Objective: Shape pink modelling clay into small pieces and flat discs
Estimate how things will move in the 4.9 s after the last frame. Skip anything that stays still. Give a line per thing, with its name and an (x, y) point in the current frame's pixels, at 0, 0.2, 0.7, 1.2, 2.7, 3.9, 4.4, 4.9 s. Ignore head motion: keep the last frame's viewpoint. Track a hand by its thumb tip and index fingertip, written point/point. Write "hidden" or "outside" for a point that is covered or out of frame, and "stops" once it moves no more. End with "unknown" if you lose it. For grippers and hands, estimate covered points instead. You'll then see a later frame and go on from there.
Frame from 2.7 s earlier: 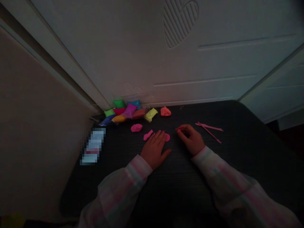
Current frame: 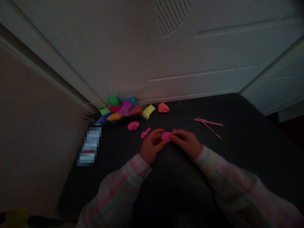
left hand: (168, 142)/(164, 131) (165, 138)/(165, 136) (164, 138)/(164, 132) (166, 139)/(166, 137) (165, 139)/(166, 139) (164, 136)/(163, 134) (167, 141)/(167, 137) (166, 140)/(165, 137)
right hand: (169, 137)/(167, 137) (170, 137)/(168, 136) (169, 138)/(168, 136) (168, 140)/(167, 139) (168, 140)/(165, 140) (173, 134)/(170, 133) (169, 141)/(168, 140) (175, 133)/(173, 128)

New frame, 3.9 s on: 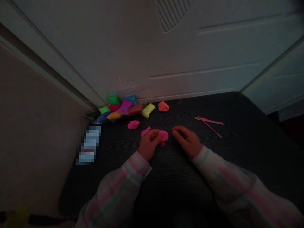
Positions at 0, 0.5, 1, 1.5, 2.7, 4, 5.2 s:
pink clay disc: (163, 136) (166, 135) (164, 135) (163, 134) (167, 136) (166, 141) (168, 140)
left hand: (164, 135)/(163, 133) (167, 140)/(167, 136) (166, 138)/(165, 136) (165, 137)/(164, 135) (167, 139)/(167, 137) (166, 139)/(167, 140) (170, 144)/(170, 143)
right hand: (173, 132)/(170, 132) (169, 140)/(168, 138) (175, 132)/(173, 127) (177, 130)/(175, 128) (170, 138)/(168, 138) (167, 141)/(166, 142) (167, 141)/(166, 140)

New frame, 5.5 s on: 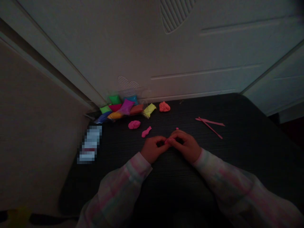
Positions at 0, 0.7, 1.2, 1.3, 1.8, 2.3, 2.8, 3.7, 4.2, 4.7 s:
pink clay disc: (168, 141) (168, 139) (167, 137) (167, 136) (168, 136) (168, 136) (168, 135) (166, 137) (166, 140) (168, 140)
left hand: (172, 145)/(171, 145) (168, 140)/(170, 142) (167, 138)/(168, 139) (169, 139)/(168, 138) (169, 141)/(170, 140) (169, 140)/(169, 144) (168, 139)/(168, 141) (164, 136)/(165, 136) (166, 137)/(168, 136) (168, 139)/(169, 137)

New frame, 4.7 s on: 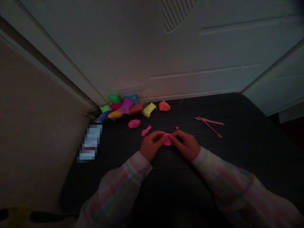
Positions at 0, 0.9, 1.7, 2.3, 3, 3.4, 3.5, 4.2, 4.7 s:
pink clay disc: (167, 139) (167, 141) (168, 138) (167, 136) (168, 136) (167, 137) (166, 137) (167, 139) (167, 146)
left hand: (168, 138)/(169, 136) (168, 139)/(168, 138) (166, 138)/(167, 137) (167, 138)/(167, 137) (168, 139)/(167, 138) (166, 137)/(165, 144) (165, 137)/(164, 144) (165, 136)/(165, 147) (166, 138)/(164, 149)
right hand: (169, 138)/(170, 141) (169, 138)/(167, 139) (168, 138)/(168, 140) (168, 139)/(166, 139) (168, 139)/(168, 141) (168, 139)/(172, 145) (170, 137)/(172, 144) (170, 139)/(171, 148) (168, 143)/(171, 153)

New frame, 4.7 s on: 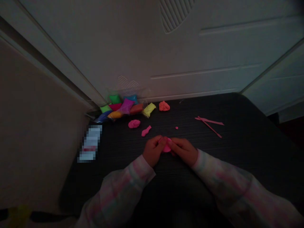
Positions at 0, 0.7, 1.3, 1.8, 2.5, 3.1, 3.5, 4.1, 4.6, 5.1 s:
pink clay disc: (167, 146) (165, 148) (164, 141) (168, 113) (171, 81) (168, 81) (175, 79) (168, 71) (164, 92) (173, 89)
left hand: (166, 138)/(164, 149) (168, 141)/(167, 150) (165, 137)/(163, 147) (167, 116)/(170, 116) (160, 91)/(160, 82) (156, 93)/(152, 81) (165, 95)/(167, 79) (163, 97)/(164, 76) (157, 96)/(164, 89) (168, 110)/(145, 63)
right hand: (168, 143)/(171, 153) (165, 149)/(167, 156) (164, 146)/(164, 150) (169, 120)/(167, 119) (169, 89)/(169, 89) (172, 90)/(170, 85) (175, 89)/(170, 86) unknown

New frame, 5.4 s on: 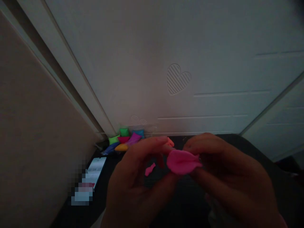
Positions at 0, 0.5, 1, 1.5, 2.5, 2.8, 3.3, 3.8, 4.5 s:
pink clay disc: (183, 162) (187, 167) (189, 168) (194, 168) (186, 164) (185, 164) (179, 157) (185, 141) (176, 152)
left hand: (181, 166)/(167, 141) (176, 176)/(165, 162) (174, 179)/(161, 164) unknown
right hand: (186, 167)/(184, 158) (192, 175)/(202, 150) (195, 176)/(206, 158) (207, 178)/(206, 165) (192, 169)/(189, 164) (191, 168)/(189, 159) (187, 163)/(185, 162) (188, 143)/(186, 140) (182, 157)/(181, 148)

